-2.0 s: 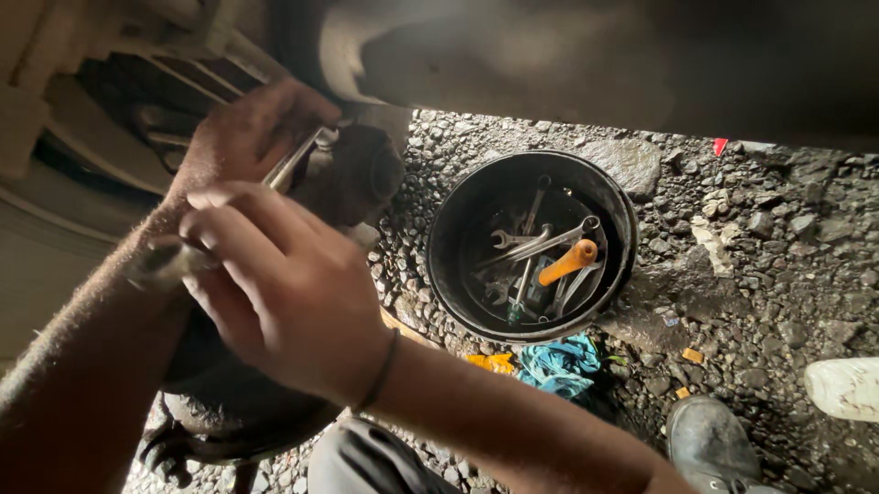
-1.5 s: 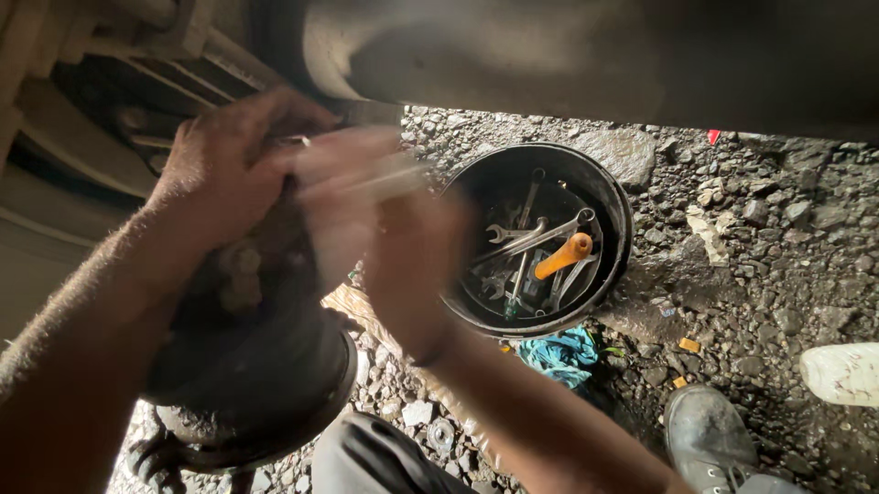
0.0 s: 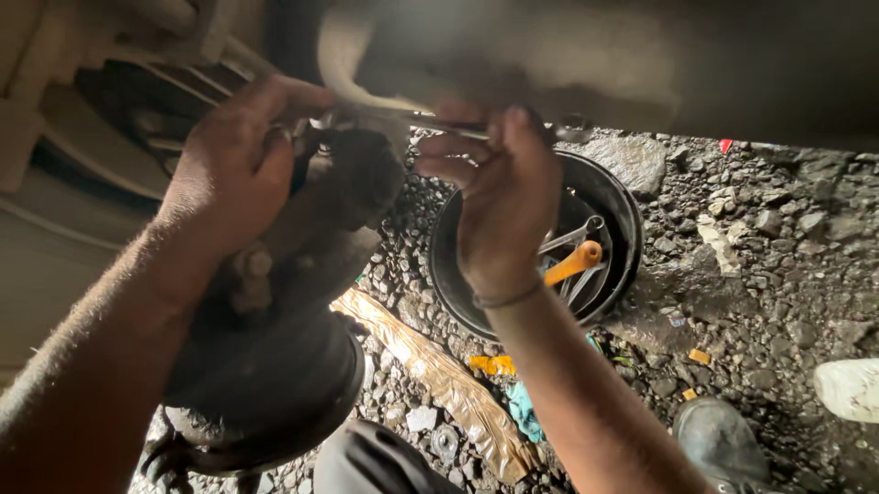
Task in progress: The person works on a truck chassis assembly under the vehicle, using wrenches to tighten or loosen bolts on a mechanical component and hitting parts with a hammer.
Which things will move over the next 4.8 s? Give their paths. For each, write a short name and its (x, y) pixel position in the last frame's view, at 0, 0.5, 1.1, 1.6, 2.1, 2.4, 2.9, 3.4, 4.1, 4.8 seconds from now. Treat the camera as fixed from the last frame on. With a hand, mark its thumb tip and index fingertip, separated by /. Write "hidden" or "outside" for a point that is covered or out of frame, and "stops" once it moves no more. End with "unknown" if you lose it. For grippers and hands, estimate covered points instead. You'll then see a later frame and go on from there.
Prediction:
long silver offset ring wrench: (446, 126) (304, 217) (443, 133) (275, 200) (395, 158) (363, 130) (360, 93) (392, 125) (230, 171) (303, 215)
hammer with orange handle: (570, 265) (570, 265) (570, 265) (570, 265) (570, 265) (570, 265) (570, 265) (545, 231) (450, 274) (114, 178)
left hand: (271, 136)/(310, 102) (298, 135)/(321, 109) (282, 141)/(316, 114) (294, 146)/(313, 120) (291, 138)/(323, 113) (308, 138)/(329, 115) (342, 137)/(350, 104) (312, 139)/(320, 86) (299, 111)/(295, 86) (395, 188)/(397, 215)
right hand: (525, 111)/(473, 133) (240, 262)/(262, 231) (518, 111)/(470, 114) (223, 228)/(235, 194) (400, 143)/(360, 148) (356, 146)/(349, 113) (464, 195)/(485, 172) (569, 238)/(563, 235) (492, 211)/(500, 238) (324, 117)/(340, 116)

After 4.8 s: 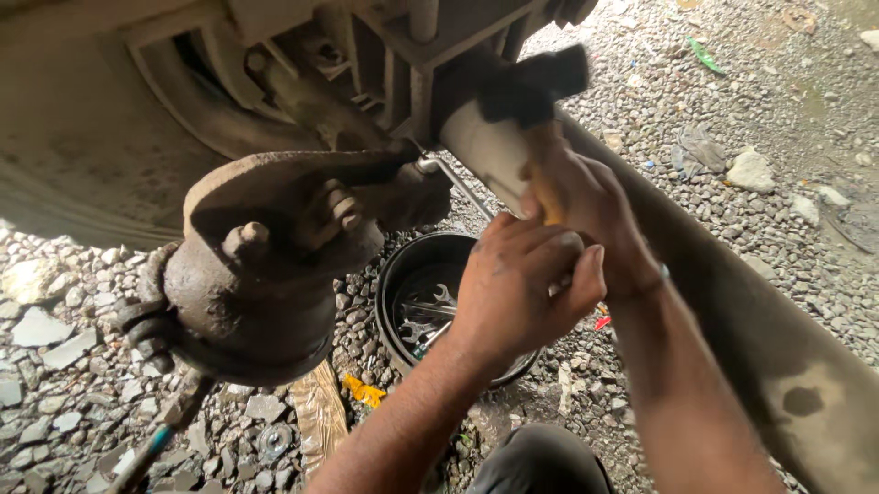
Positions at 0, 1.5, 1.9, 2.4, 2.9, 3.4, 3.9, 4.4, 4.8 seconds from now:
long silver offset ring wrench: (492, 217) (510, 226) (506, 219) (513, 218) (532, 228) (534, 222) (550, 234) (532, 240) (464, 185)
hammer with orange handle: (543, 158) (533, 325) (462, 411) (430, 465) stops
left hand: (594, 259)/(572, 269) (538, 173)/(522, 167) (413, 158)/(410, 148) (408, 157)/(442, 146) (397, 158)/(438, 152) (413, 169)/(445, 149) (417, 168)/(450, 146) (412, 167)/(452, 146) (407, 162)/(443, 133)
right hand: (536, 175)/(525, 175) (525, 348)/(529, 348) (480, 427)/(469, 403) (430, 397)/(438, 396) (550, 244)/(560, 249) (543, 234)/(568, 243) (560, 235)/(581, 257) (534, 276)/(552, 277) (427, 175)/(441, 152)

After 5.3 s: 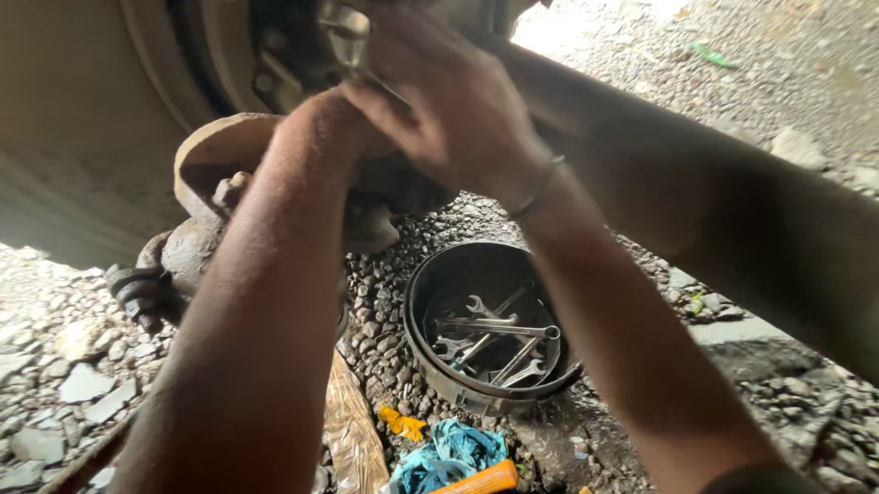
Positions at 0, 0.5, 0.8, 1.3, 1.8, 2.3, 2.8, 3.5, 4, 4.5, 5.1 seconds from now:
long silver offset ring wrench: (378, 80) (470, 134) (538, 168) (569, 150) (441, 47) (383, 48) (331, 70) (346, 68) (364, 55) (384, 75) (383, 84)
left hand: (401, 137)/(432, 116) (416, 137)/(449, 123) (422, 141)/(446, 128) (421, 94)/(446, 68) (453, 55)/outside outside outside/(275, 5) outside outside/(326, 6) outside/(335, 19) (402, 36)/(384, 53)
right hand: (363, 89)/(354, 40) (451, 129)/(448, 139) (577, 175)/(571, 146) (561, 133)/(542, 125) (440, 64)/(426, 14) (429, 109)/(433, 96) (461, 117)/(445, 101) (452, 128)/(433, 108) (460, 122)/(436, 102) (459, 130)/(435, 102) (451, 138)/(434, 110)

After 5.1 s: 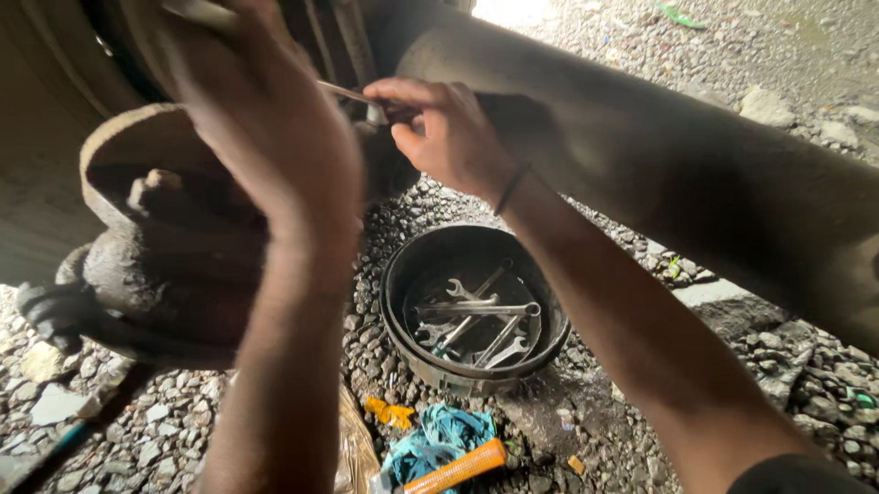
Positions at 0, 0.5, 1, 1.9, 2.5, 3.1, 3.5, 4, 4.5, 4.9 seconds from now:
long silver offset ring wrench: (295, 71) (484, 142) (276, 36) (266, 62) (363, 76) (454, 83) (218, 65) (250, 49) (456, 147) (363, 58)
left hand: (292, 12)/(282, 34) (550, 189)/(553, 161) outside (219, 29)/(188, 7) (373, 66)/(318, 29) (462, 135)/(446, 90) (150, 15)/outside outside (504, 168)/(492, 136) (370, 75)/(374, 72)
right hand: (394, 124)/(369, 96) (398, 101)/(389, 90) (372, 95)/(362, 78) (372, 112)/(356, 89) (365, 126)/(355, 115) (391, 87)/(388, 58) (363, 107)/(358, 90) (365, 102)/(356, 89) (371, 121)/(361, 105) (340, 92)/(330, 67)

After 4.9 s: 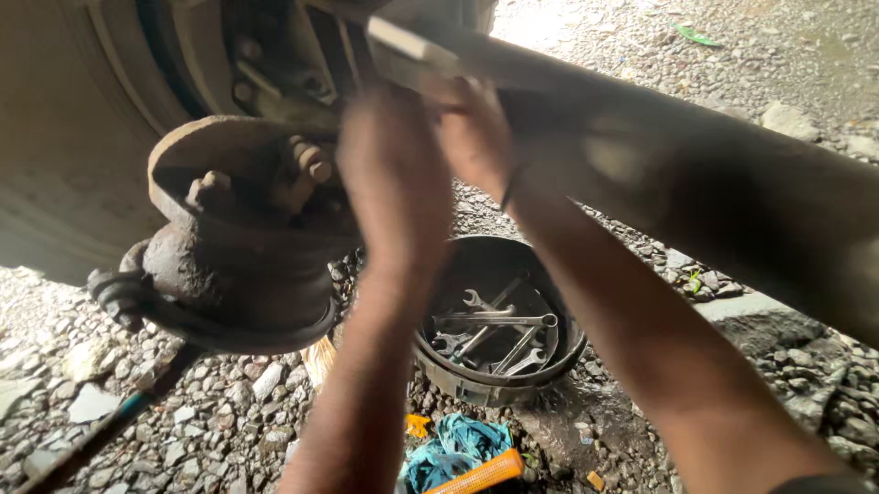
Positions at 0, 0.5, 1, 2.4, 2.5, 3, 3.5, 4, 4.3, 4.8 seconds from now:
long silver offset ring wrench: (409, 71) (287, 72) (332, 70) (358, 77) (372, 86) (493, 157) (384, 58) (318, 70) (328, 63) (304, 60)
left hand: (415, 85)/(419, 82) (257, 36)/(259, 31) (306, 30)/outside (310, 39)/(306, 63) (351, 46)/(342, 65) (527, 190)/(550, 149) (402, 95)/(370, 43) (283, 38)/(273, 18) (288, 32)/outside (267, 33)/outside
right hand: (387, 100)/(379, 79) (404, 108)/(393, 97) (408, 113)/(396, 96) (412, 107)/(405, 92) (416, 115)/(410, 96) (418, 151)/(420, 128) (432, 95)/(418, 88) (407, 104)/(403, 94) (410, 107)/(407, 94) (417, 102)/(405, 91)

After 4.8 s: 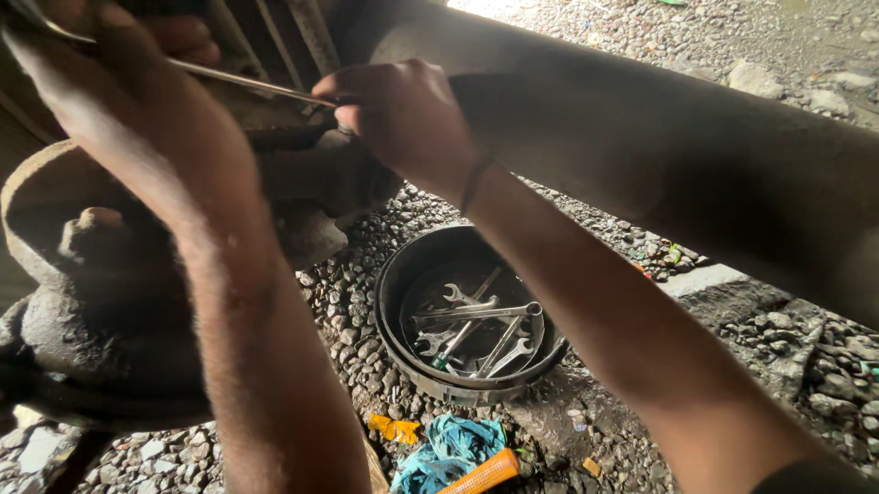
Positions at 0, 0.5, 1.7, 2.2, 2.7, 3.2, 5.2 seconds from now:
long silver offset ring wrench: (179, 65) (320, 75) (231, 78) (301, 75) (298, 86) (428, 163) hidden
left hand: (115, 34)/outside (332, 100)/(318, 103) (166, 31)/(151, 17) (291, 114)/(196, 66) (316, 40)/(298, 62) (516, 137)/(502, 138) unknown
right hand: (338, 103)/(321, 91) (340, 123)/(327, 101) (320, 111)/(311, 96) (341, 120)/(331, 92) (351, 110)/(344, 95) (341, 134)/(326, 113) (412, 437)/(420, 410)

